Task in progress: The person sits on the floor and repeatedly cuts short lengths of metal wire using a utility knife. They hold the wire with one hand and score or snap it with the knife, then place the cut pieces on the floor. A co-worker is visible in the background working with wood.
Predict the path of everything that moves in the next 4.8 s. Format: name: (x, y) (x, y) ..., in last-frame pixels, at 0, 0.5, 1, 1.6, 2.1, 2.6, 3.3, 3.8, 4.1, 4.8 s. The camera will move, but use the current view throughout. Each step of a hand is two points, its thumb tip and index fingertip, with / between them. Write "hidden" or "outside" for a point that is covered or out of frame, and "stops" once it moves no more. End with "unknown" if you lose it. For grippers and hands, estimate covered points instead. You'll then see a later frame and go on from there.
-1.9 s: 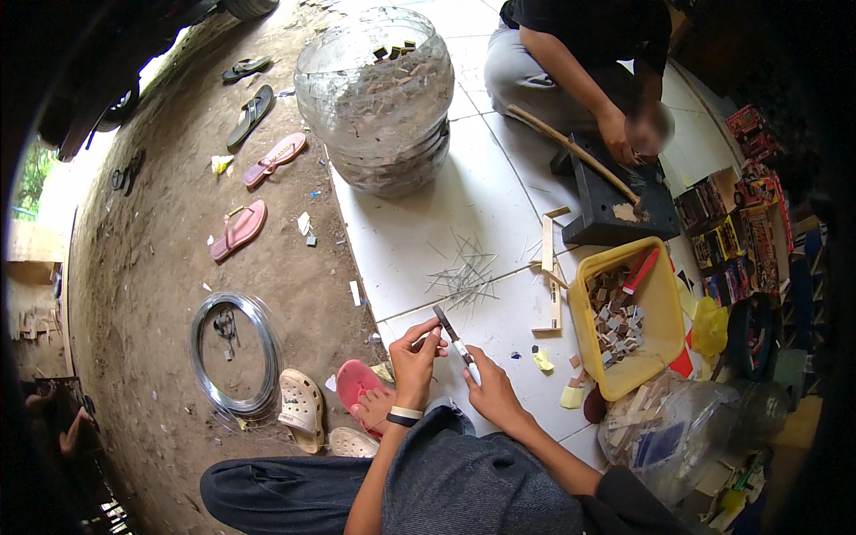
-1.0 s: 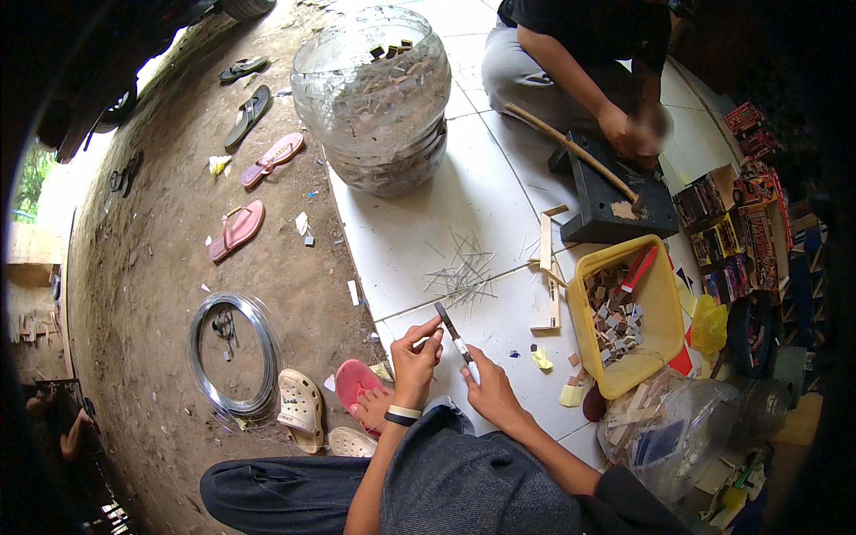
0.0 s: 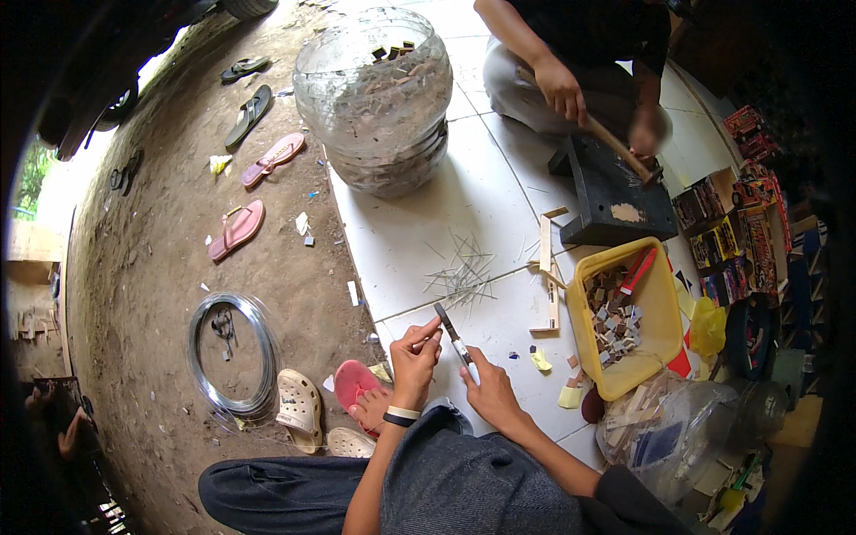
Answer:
black and white wire cutters: (457, 342) (458, 344) (464, 327) (456, 336) (452, 341) (452, 342) (464, 326) (455, 343) (454, 343) (460, 323)
right hand: (463, 371)/(468, 350) (457, 381)/(464, 377) (461, 357)/(472, 355) (460, 363)/(464, 351) (457, 370)/(462, 349) (456, 376)/(462, 364) (463, 357)/(471, 352) (460, 370)/(466, 351) (459, 372)/(464, 352) (461, 354)/(467, 337)

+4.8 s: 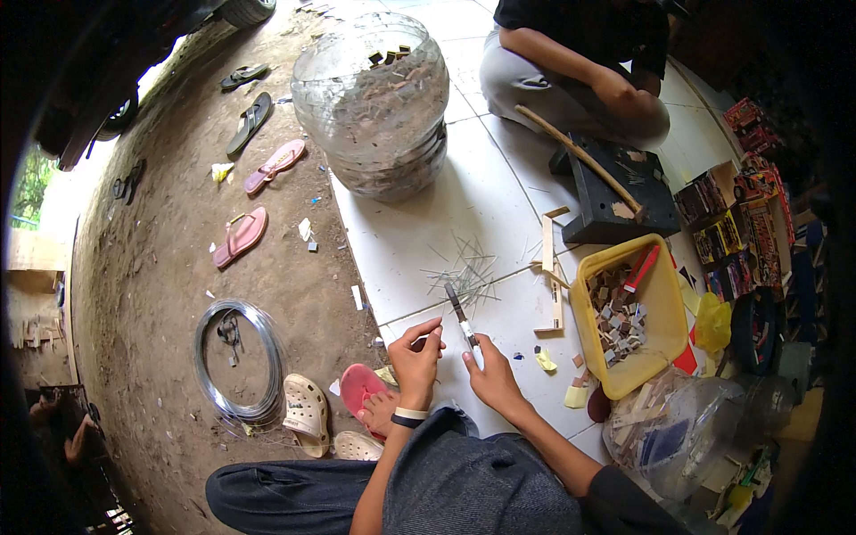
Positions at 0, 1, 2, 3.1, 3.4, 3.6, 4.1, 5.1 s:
black and white wire cutters: (464, 325) (459, 342) (458, 345) (459, 340) (458, 344) (459, 345) (459, 345) (467, 346)
right hand: (466, 356)/(471, 339) (466, 372)/(469, 348) (458, 379)/(467, 376) (464, 365)/(470, 345) (463, 372)/(467, 348) (464, 372)/(468, 348) (464, 371)/(469, 347) (462, 381)/(473, 375)

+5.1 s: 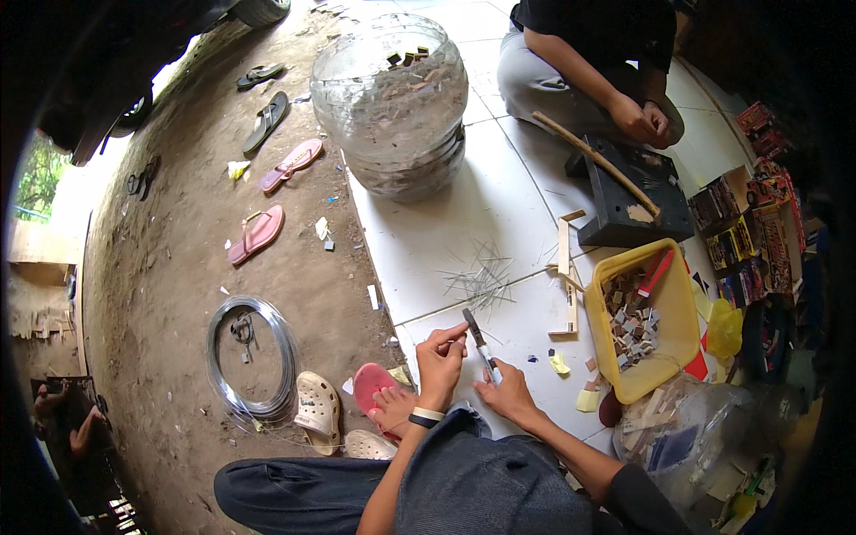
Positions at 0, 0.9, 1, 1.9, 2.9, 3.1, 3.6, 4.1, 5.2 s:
black and white wire cutters: (481, 348) (508, 373) (517, 346) (502, 395) stops
long strand of metal wire: (457, 340) (437, 342) (438, 341) (451, 346) (456, 343) (454, 343) (448, 342) (437, 338) (435, 339)
pile of cut wire pieces: (483, 281) (483, 281) (483, 281) (483, 281) (483, 281) (483, 281) (483, 281) (477, 277) (490, 235)
small wooden frame: (564, 274) (564, 274) (564, 274) (564, 274) (564, 250) (569, 255) (565, 282) stops
left hand: (462, 339)/(465, 323) (442, 340)/(443, 325) (443, 340)/(445, 325) (451, 343)/(459, 332) (455, 344)/(464, 333) (454, 344)/(463, 332) (448, 342)/(456, 330) (437, 336)/(444, 322) (434, 335)/(439, 320)
right hand: (475, 382)/(486, 377) (524, 390)/(526, 379) (536, 370)/(539, 359) (516, 300)/(542, 278) (552, 264)/(556, 256) (559, 270)/(563, 262) (520, 201)/(545, 187) (462, 309)/(508, 261) (489, 226)/(511, 202)

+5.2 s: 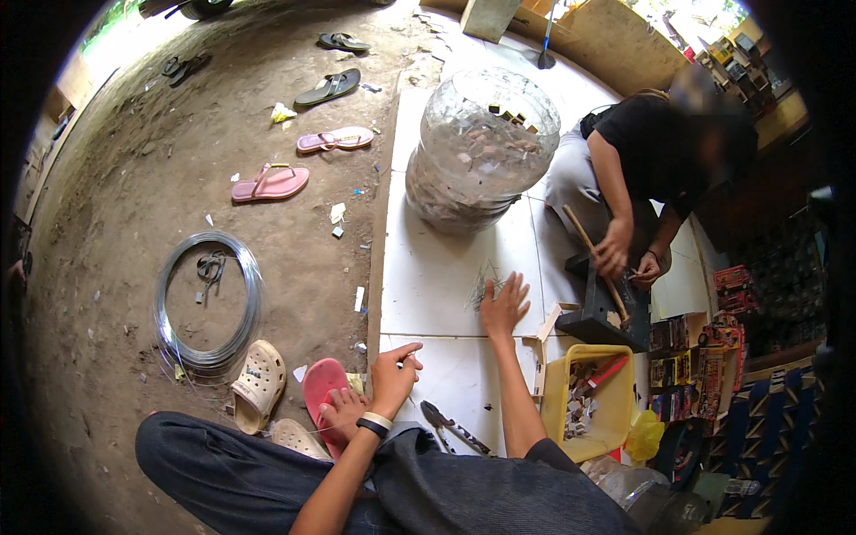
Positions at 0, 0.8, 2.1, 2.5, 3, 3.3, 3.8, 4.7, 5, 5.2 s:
black and white wire cutters: (449, 428) (449, 428) (458, 368) (448, 365) (448, 366) (447, 368) (454, 373) (454, 367) (452, 363) (445, 371)
long strand of metal wire: (409, 360) (429, 360) (423, 358) (425, 356) (424, 356) (425, 358) (431, 361) (427, 356) stops
left hand: (411, 356)/(419, 344) (433, 357)/(436, 355) (427, 359)/(433, 338) (426, 357)/(431, 337) (425, 359)/(433, 338) (426, 360)/(435, 340) (430, 364)/(440, 345) (431, 356)/(434, 348) stops
right hand: (487, 282)/(512, 270) (467, 314)/(460, 313) (453, 396)/(450, 378) (443, 396)/(453, 365) (444, 398)/(454, 364) (438, 401)/(443, 391) (445, 410)/(453, 412) (449, 395)/(452, 388) (447, 393)/(453, 377) (441, 399)/(448, 382)

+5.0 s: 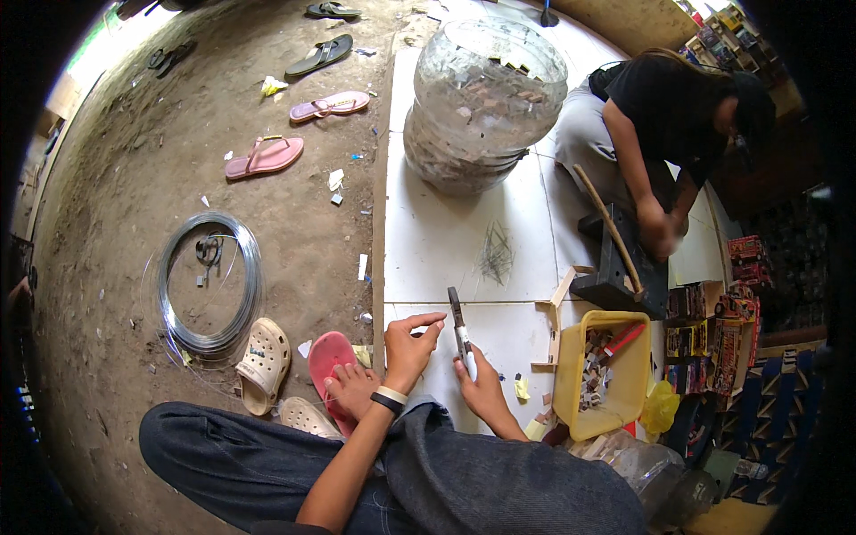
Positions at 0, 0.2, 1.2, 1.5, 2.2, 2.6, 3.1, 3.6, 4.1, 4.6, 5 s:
right hand: (457, 363)/(463, 346) (450, 370)/(458, 351) (441, 373)/(450, 379) (442, 369)/(452, 378) (447, 370)/(450, 362) (451, 356)/(455, 342) (449, 362)/(455, 345) (448, 366)/(453, 351) (439, 369)/(451, 376) (457, 351)/(459, 349) (455, 368)/(461, 352)

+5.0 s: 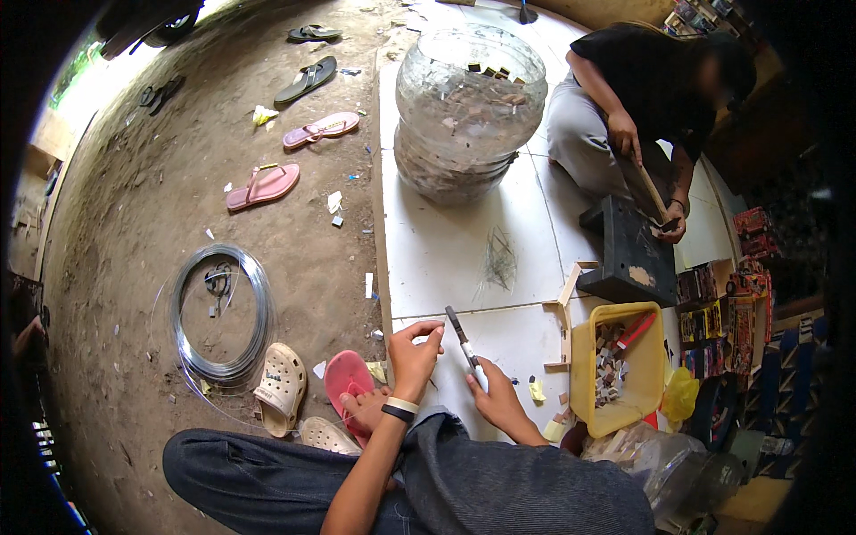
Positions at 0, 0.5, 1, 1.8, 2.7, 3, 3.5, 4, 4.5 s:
black and white wire cutters: (465, 348) (480, 323) (465, 335) (463, 340) (473, 324) (462, 348) (467, 331) stops
right hand: (468, 377)/(473, 360) (474, 351)/(477, 341) (465, 365)/(470, 347) (458, 377)/(466, 368) (469, 352)/(471, 348) (461, 376)/(466, 365) (463, 360)/(469, 345) (463, 366)/(468, 354) (460, 376)/(469, 377)

